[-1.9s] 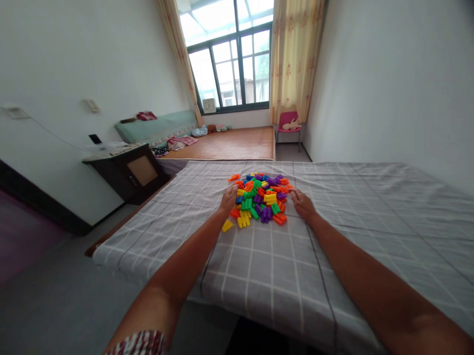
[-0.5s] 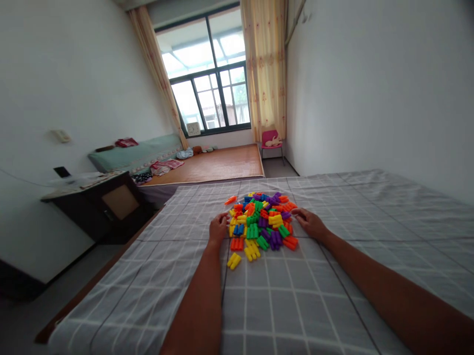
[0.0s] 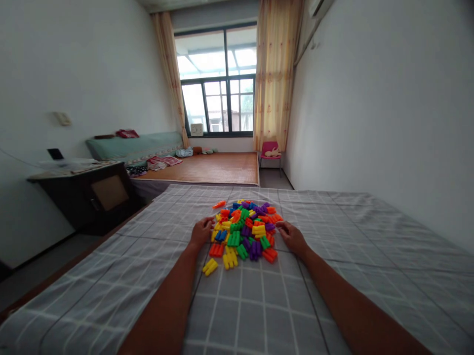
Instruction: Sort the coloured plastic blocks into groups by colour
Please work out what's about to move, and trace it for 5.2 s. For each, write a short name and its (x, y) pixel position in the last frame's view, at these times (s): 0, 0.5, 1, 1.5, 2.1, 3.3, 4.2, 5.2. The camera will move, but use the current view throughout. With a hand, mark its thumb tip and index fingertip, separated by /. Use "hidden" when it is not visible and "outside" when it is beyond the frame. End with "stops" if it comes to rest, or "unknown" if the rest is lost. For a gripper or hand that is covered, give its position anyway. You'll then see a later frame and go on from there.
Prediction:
orange plastic block: (276, 218) (276, 218) (276, 218) (276, 218) (276, 218) (276, 219) (296, 213) (302, 215)
right hand: (281, 230)/(275, 226) (280, 232)/(274, 227) (281, 232)/(274, 228) (281, 232)/(275, 228) (280, 232)/(276, 229) (282, 226)/(278, 224) (294, 212)/(297, 217) (273, 230)/(267, 224)

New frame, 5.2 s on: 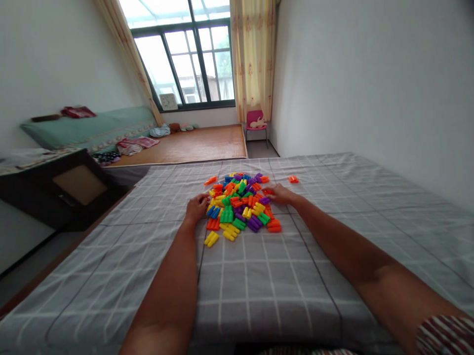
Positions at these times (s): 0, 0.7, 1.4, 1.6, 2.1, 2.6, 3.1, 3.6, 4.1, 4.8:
orange plastic block: (268, 192) (306, 178) (300, 178) stops
orange plastic block: hidden hidden hidden hidden (271, 215) (271, 215) (271, 215) (270, 205) (301, 184) (313, 179)
right hand: (267, 197)/(261, 193) (302, 179)/(304, 174) (302, 180)/(301, 176) (303, 180)/(301, 175) (262, 206)/(258, 202) (267, 188)/(261, 186) (269, 207)/(266, 203) (272, 210)/(267, 204) (305, 186)/(301, 181) (313, 181)/(311, 176)

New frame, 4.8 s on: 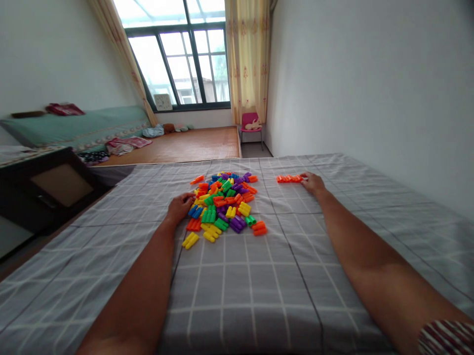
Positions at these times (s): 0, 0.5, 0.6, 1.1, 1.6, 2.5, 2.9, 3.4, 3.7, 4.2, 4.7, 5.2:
orange plastic block: (253, 178) (253, 178) (253, 178) hidden hidden (238, 183) (252, 181) (264, 183) (269, 182) stops
left hand: (193, 199)/(196, 196) (193, 199)/(195, 196) (192, 199)/(196, 196) (191, 195)/(195, 193) (190, 189)/(198, 190) (203, 195)/(209, 196) (203, 196)/(208, 194) (202, 196)/(207, 194) (202, 196)/(206, 194) (203, 195)/(207, 194) (207, 195)/(214, 196) (205, 195)/(210, 197)
right hand: (302, 181)/(300, 176) (303, 178)/(297, 171) (295, 175)/(289, 169) (248, 180)/(246, 177) (226, 179)/(224, 177) (238, 187)/(234, 181) (251, 187)/(249, 179) (263, 187)/(261, 181) (272, 181)/(273, 172) (273, 182)/(269, 178) (266, 178)/(263, 176) (244, 194)/(240, 190)

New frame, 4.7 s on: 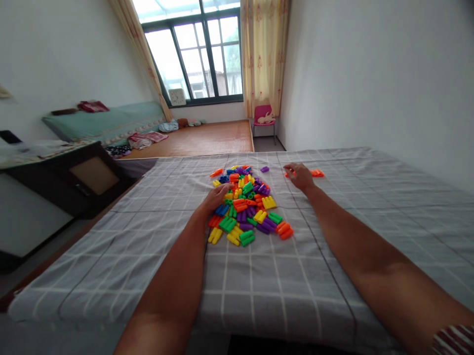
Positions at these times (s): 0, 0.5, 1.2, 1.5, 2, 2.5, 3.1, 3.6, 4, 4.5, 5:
orange plastic block: (240, 204) (240, 204) (247, 186) (323, 158) (320, 169) (321, 169) (317, 170) stops
yellow plastic block: (269, 202) (269, 202) (269, 202) (269, 202) (269, 202) (269, 202) (269, 202) (269, 202) (272, 200) (272, 203) (301, 186)
right hand: (286, 172)/(283, 170) (265, 187)/(261, 183) (245, 192)/(244, 183) (316, 159)/(322, 158) (312, 171)/(320, 169) (319, 173)/(319, 169) (303, 177)/(297, 178) (275, 201)/(273, 195) (269, 207)/(270, 195) (267, 209)/(271, 200) (297, 188)/(301, 182)

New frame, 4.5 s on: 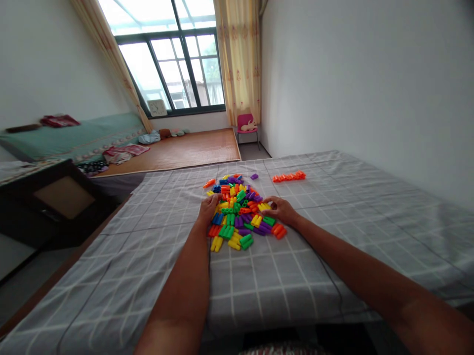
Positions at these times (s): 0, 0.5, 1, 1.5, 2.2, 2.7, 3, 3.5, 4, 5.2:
yellow plastic block: (264, 207) (287, 188) (284, 192) (279, 202) (279, 202) (279, 203) (279, 203) (279, 203) (285, 198) (287, 201)
orange plastic block: hidden hidden hidden (257, 199) (264, 194) (282, 188) stops
yellow plastic block: hidden hidden hidden hidden hidden hidden hidden hidden (241, 195) (233, 204)
right hand: (261, 213)/(263, 205) (284, 191)/(287, 186) (286, 195)/(286, 190) (283, 201)/(281, 197) (262, 199)/(263, 192) (282, 192)/(284, 186) (280, 188)/(282, 184) (276, 197)/(273, 195) (287, 203)/(283, 197) (230, 209)/(229, 202)

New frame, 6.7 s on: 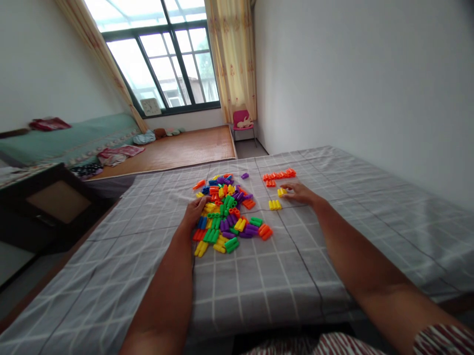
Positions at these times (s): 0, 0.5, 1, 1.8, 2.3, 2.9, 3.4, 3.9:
yellow plastic block: hidden hidden hidden (218, 197) (218, 197) (207, 204) (286, 190) (282, 194)
left hand: (207, 198)/(211, 199) (207, 198)/(211, 198) (208, 199)/(211, 198) (206, 198)/(209, 198) (197, 199)/(202, 200) (186, 198)/(191, 197) (193, 199)/(197, 199) (195, 198)/(199, 198)
right hand: (281, 196)/(279, 188) (275, 201)/(273, 196) (283, 207)/(279, 202) (279, 191)/(277, 188) (264, 189)/(260, 185) (208, 206)/(201, 204) (285, 194)/(283, 189) (284, 197)/(280, 190)

